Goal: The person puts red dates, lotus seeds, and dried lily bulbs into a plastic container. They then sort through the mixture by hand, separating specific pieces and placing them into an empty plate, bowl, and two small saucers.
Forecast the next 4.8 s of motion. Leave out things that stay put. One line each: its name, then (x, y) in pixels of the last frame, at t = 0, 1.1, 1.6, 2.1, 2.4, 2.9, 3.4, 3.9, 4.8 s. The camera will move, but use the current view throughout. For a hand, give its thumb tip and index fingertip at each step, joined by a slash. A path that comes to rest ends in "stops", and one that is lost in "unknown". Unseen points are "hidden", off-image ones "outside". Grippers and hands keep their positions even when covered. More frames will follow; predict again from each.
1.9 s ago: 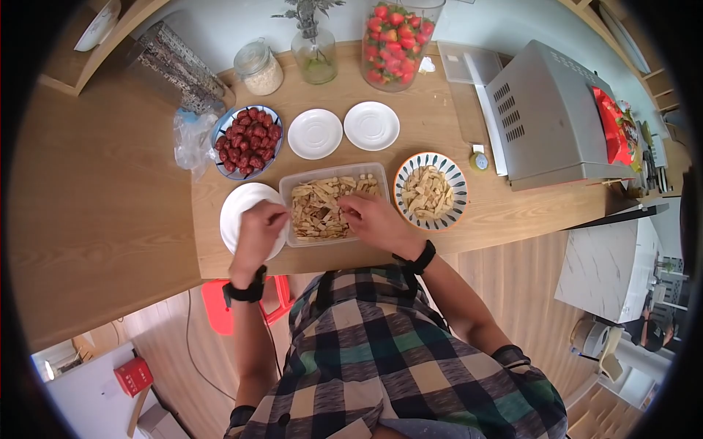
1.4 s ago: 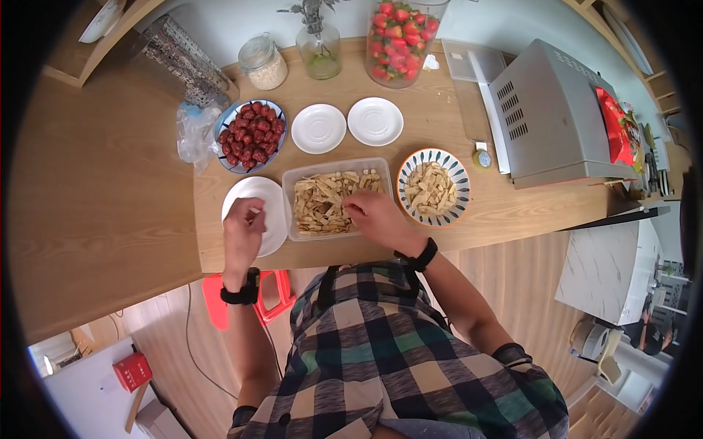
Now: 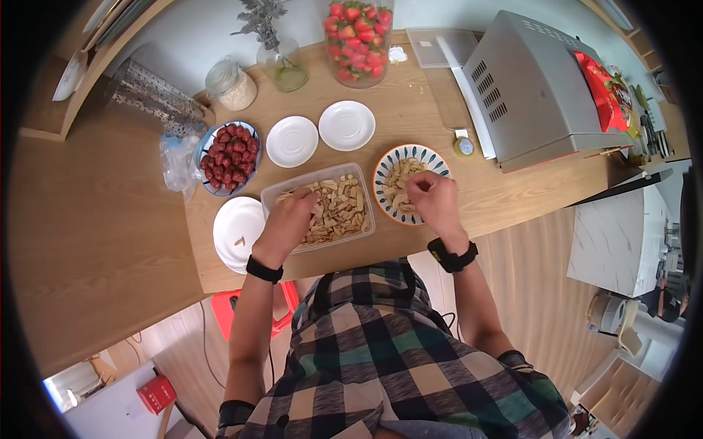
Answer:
left hand: (308, 211)/(317, 198) (302, 208)/(306, 209) (299, 215)/(305, 211) (295, 234)/(297, 227) (295, 233)/(300, 225) (301, 228)/(309, 221) (303, 225)/(308, 220) (306, 227)/(300, 216) (338, 137)/(338, 131)
right hand: (411, 182)/(412, 182) (317, 220)/(313, 214) (314, 216)/(312, 217) (406, 185)/(409, 181) (393, 179)/(394, 167) (341, 211)/(333, 207) (339, 214)/(336, 210) (338, 214)/(335, 209) (339, 218)/(338, 216)

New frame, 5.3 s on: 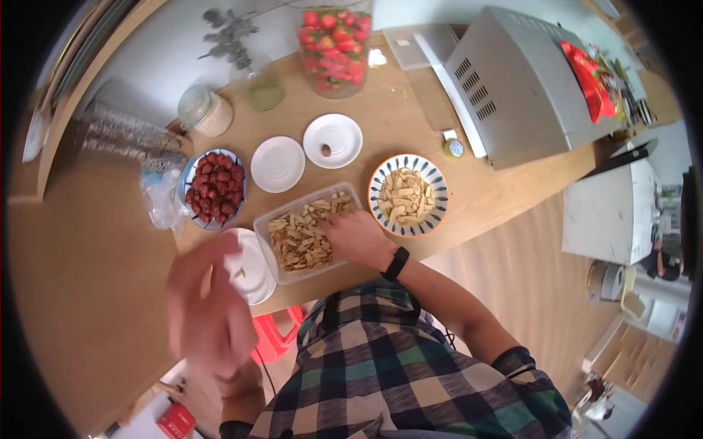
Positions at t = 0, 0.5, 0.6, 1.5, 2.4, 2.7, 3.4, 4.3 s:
short pale dried root slice: hidden hidden hidden hidden (293, 256) (314, 245) (400, 203) hidden
yellowish dried root slices: hidden hidden hidden hidden (333, 213) (390, 190) hidden hidden
left hand: (222, 279)/(223, 253) (199, 358)/(189, 341) (231, 302)/(233, 285) (292, 260)/(296, 258) (284, 246)/(282, 245) (302, 234)/(300, 233) (394, 201)/(399, 197) (314, 260)/(323, 239)
right hand: (335, 239)/(333, 234) (335, 238)/(331, 231) (334, 238)/(331, 232) (322, 248)/(316, 244) (342, 221)/(337, 223) (396, 201)/(391, 199) (431, 197)/(429, 192) (333, 241)/(328, 232)

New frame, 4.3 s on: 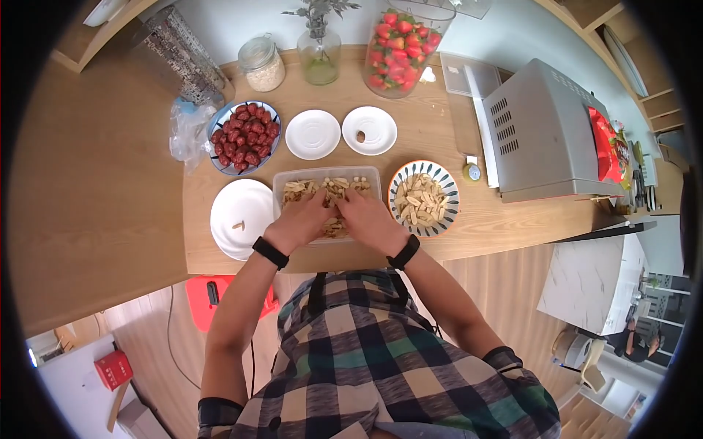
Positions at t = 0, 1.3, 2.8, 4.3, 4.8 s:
left hand: (320, 231)/(336, 214) (301, 212)/(294, 220) (428, 210)/(426, 207) (320, 210)/(327, 200) (363, 215)/(361, 207)
right hand: (345, 218)/(342, 209) (341, 207)/(345, 209) (438, 207)/(431, 200) (380, 205)/(381, 203) (379, 206)/(383, 198)

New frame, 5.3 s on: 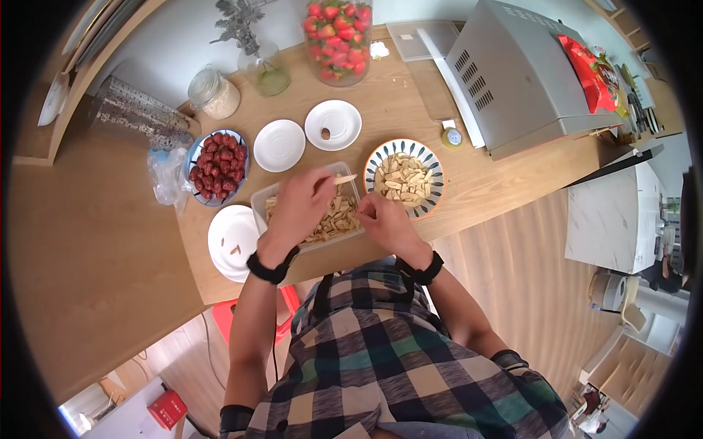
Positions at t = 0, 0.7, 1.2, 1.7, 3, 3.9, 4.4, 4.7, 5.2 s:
small pale dried root slice: hidden hidden hidden hidden hidden hidden (285, 209) (274, 199) (406, 171)
left hand: (330, 182)/(330, 176) (285, 239)/(295, 231) (290, 232)/(296, 222) (309, 226)/(305, 219) (287, 239)/(290, 224) (293, 220)/(294, 219) (281, 218)/(284, 213) (272, 208)/(276, 202) (399, 176)/(400, 172)
right hand: (360, 214)/(364, 211) (358, 217)/(364, 215) (356, 216)/(366, 216) (328, 215)/(334, 212) (337, 183)/(336, 180) (325, 213)/(325, 210) (326, 212)/(327, 214) (322, 224)/(327, 225) (331, 232)/(327, 226)

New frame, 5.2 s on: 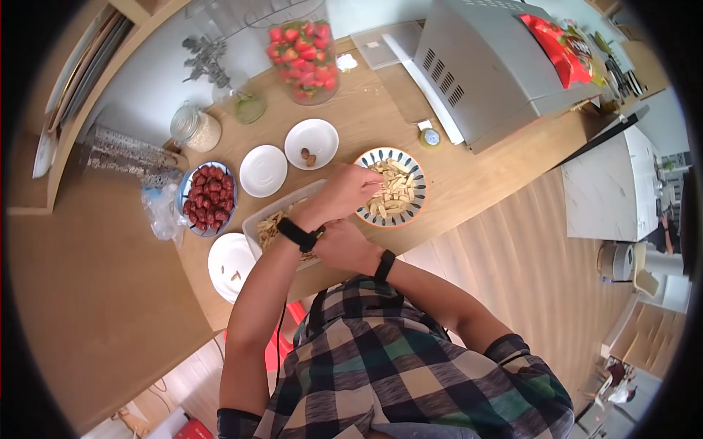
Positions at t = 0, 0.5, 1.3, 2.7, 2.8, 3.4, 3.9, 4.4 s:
narrow tan dried root slice: hidden hidden (280, 245) (238, 271) stops
left hand: (377, 186)/(378, 181) (298, 259)/(305, 249) (276, 243)/(280, 239) (235, 279)/(233, 274) (233, 277)/(231, 272) (252, 263)/(248, 254) (259, 264)/(254, 260) (260, 264)/(256, 266)
right hand: (322, 248)/(318, 243) (321, 250)/(324, 248) (316, 243)/(323, 247) (399, 182)/(398, 175) (404, 180)/(403, 172) (306, 233)/(288, 221) (297, 232)/(286, 226) (297, 225)/(296, 222)

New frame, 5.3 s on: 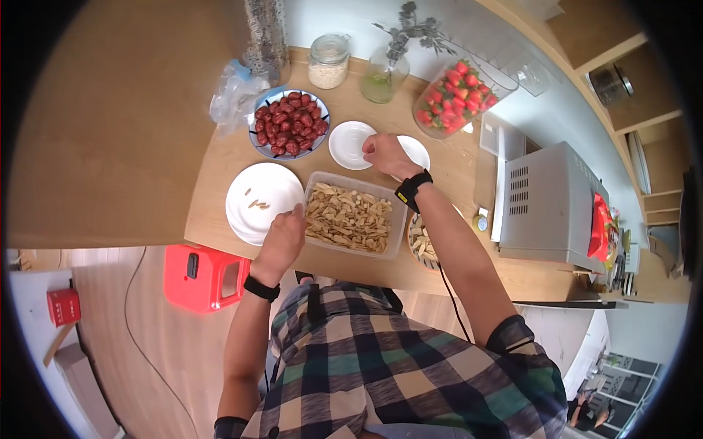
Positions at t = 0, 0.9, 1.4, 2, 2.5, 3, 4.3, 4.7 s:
small white lily bulb flake: (364, 153) (349, 154) stops
cream lily bulb flake: hidden hidden hidden (381, 150) (371, 142) (358, 153) stops
thin yellowish root slice: hidden hidden hidden hidden hidden (412, 181) (425, 246) hidden
left hand: (303, 222)/(299, 210) (302, 219)/(299, 220) (306, 218)/(301, 222) (302, 225)/(300, 221) (298, 226)/(299, 216) (302, 231)/(303, 225) (422, 245)/(422, 241) (322, 217)/(322, 216)
right hand: (366, 158)/(364, 152) (358, 232)/(352, 225) (361, 218)/(361, 224) (377, 159)/(373, 160) (369, 142)/(369, 146) (415, 189)/(401, 190) (411, 253)/(409, 271) (368, 243)/(365, 243)

